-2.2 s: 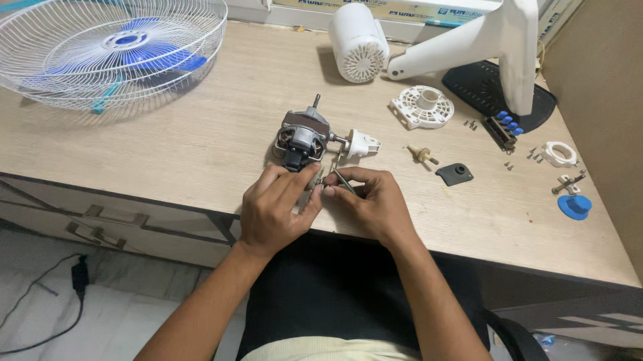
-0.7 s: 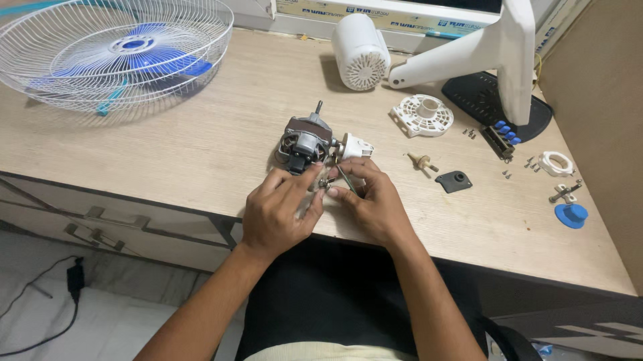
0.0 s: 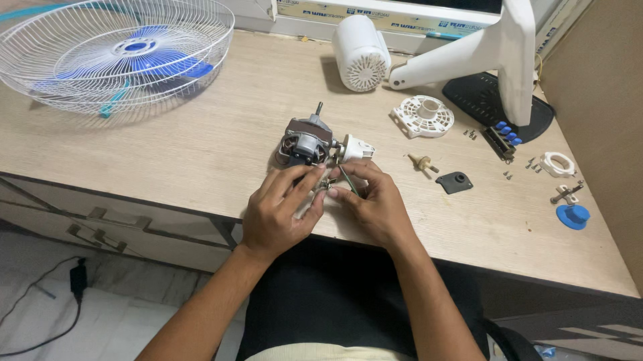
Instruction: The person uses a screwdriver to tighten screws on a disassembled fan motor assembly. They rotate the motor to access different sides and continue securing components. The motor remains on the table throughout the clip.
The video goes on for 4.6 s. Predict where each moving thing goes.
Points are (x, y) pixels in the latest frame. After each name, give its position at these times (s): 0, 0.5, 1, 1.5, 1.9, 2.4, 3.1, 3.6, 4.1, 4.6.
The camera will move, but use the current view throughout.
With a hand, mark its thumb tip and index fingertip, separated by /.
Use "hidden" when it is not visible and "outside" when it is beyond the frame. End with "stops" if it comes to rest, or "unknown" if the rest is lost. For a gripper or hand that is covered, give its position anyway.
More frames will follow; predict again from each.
green-handled screwdriver: (351, 183) (350, 182) (353, 183) (354, 185) (354, 184) (355, 186) (357, 186) (358, 186) (367, 188) (408, 183)
right hand: (329, 193)/(329, 177) (328, 192)/(326, 174) (328, 193)/(329, 170) (330, 191)/(330, 172) (332, 191)/(331, 170) (331, 194)/(331, 171) (332, 195)/(333, 174) (331, 195)/(334, 174) (372, 175)/(369, 150) (397, 176)/(374, 178)

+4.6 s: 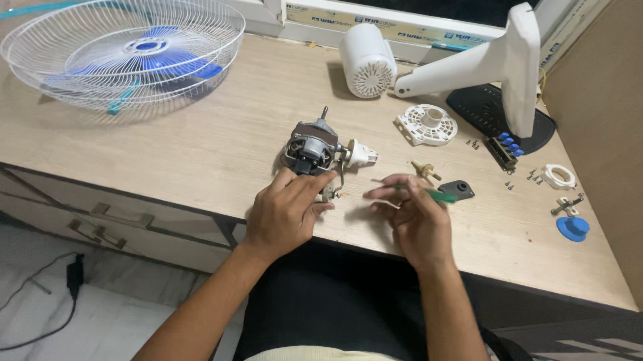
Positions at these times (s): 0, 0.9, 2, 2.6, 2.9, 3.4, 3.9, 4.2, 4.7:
green-handled screwdriver: (417, 191) (377, 208) (379, 200) (376, 198) stops
right hand: (405, 183)/(383, 184) (370, 217)/(365, 204) (374, 210)/(371, 194) (375, 206)/(376, 193) (374, 205)/(378, 197) (372, 209)/(377, 197) (372, 203)/(371, 197) (369, 209)/(377, 195) (374, 201)/(375, 199)

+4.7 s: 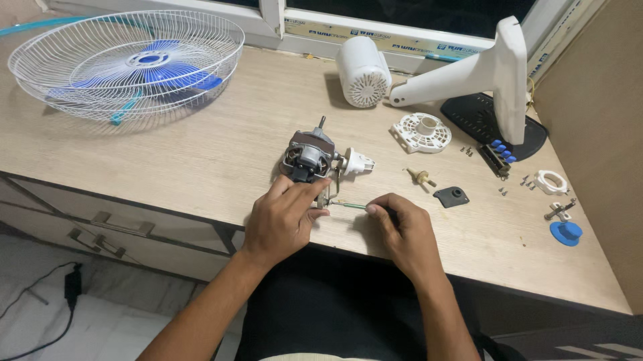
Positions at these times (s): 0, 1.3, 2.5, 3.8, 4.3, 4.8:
right hand: (369, 208)/(370, 206) (365, 215)/(373, 208) (354, 217)/(364, 202) (356, 212)/(359, 202) (357, 208)/(357, 213) (354, 219)/(351, 205)

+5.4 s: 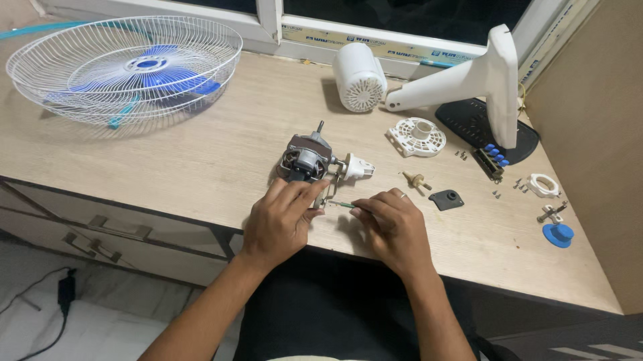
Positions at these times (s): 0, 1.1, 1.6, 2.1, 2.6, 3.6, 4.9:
green-handled screwdriver: (357, 207) (352, 206) (351, 208) (352, 207) (354, 208) (344, 200) (341, 202)
left hand: (318, 208)/(325, 177) (323, 210)/(322, 178) (316, 209)/(321, 182) (312, 207)/(323, 181) (313, 204)/(320, 176) (324, 206)/(318, 174) (313, 202)/(305, 178)
right hand: (353, 215)/(355, 204) (355, 216)/(350, 200) (350, 211)/(349, 206) (351, 211)/(347, 206) (348, 211)/(350, 208) (332, 201)/(328, 191) (334, 209)/(327, 176)

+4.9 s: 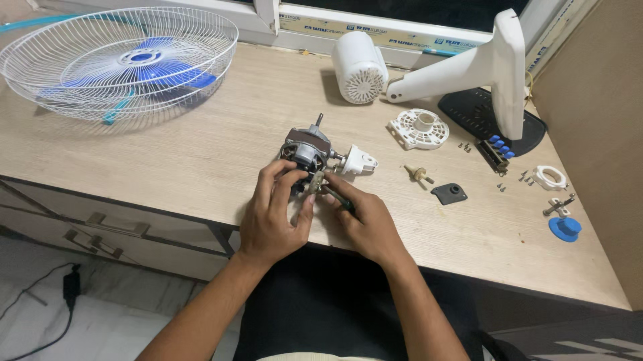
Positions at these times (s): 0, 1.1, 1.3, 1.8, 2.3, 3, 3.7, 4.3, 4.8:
left hand: (311, 198)/(302, 173) (313, 204)/(304, 181) (306, 204)/(302, 183) (297, 203)/(298, 189) (300, 205)/(299, 196) (300, 207)/(299, 184) (277, 202)/(275, 172) (279, 203)/(275, 174) (284, 204)/(279, 181)

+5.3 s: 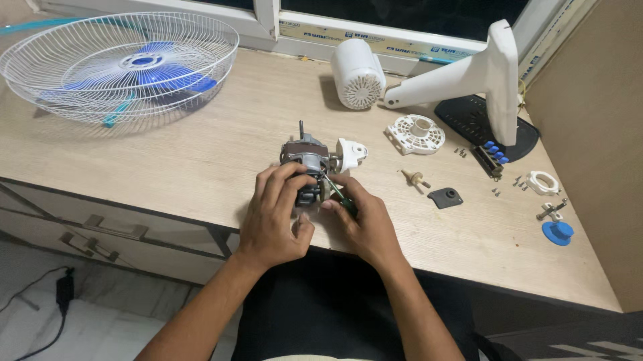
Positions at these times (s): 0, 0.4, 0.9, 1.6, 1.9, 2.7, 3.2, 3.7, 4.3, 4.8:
fan motor assembly: (305, 163) (305, 163) (305, 162) (306, 163) (306, 165) (316, 164) (310, 169) (314, 175) (314, 176) (309, 175)
green-handled screwdriver: (341, 195) (338, 193) (339, 185) (349, 197) (346, 192) (346, 201) (356, 175) (360, 159) (389, 147) (475, 167)
left hand: (302, 218)/(308, 180) (323, 214)/(323, 185) (322, 212)/(326, 185) (313, 211)/(314, 177) (297, 221)/(303, 171) (302, 192)/(324, 150) (318, 201)/(313, 151) (343, 183)/(344, 138) (342, 162)/(342, 138) (347, 159)/(336, 144)
right hand: (323, 205)/(329, 179) (325, 205)/(328, 178) (335, 195)/(336, 172) (303, 213)/(332, 184) (296, 214)/(331, 180) (296, 214)/(339, 175) (329, 203)/(340, 160) (340, 181)/(334, 150) (364, 161)/(373, 137) (448, 169)/(447, 162)

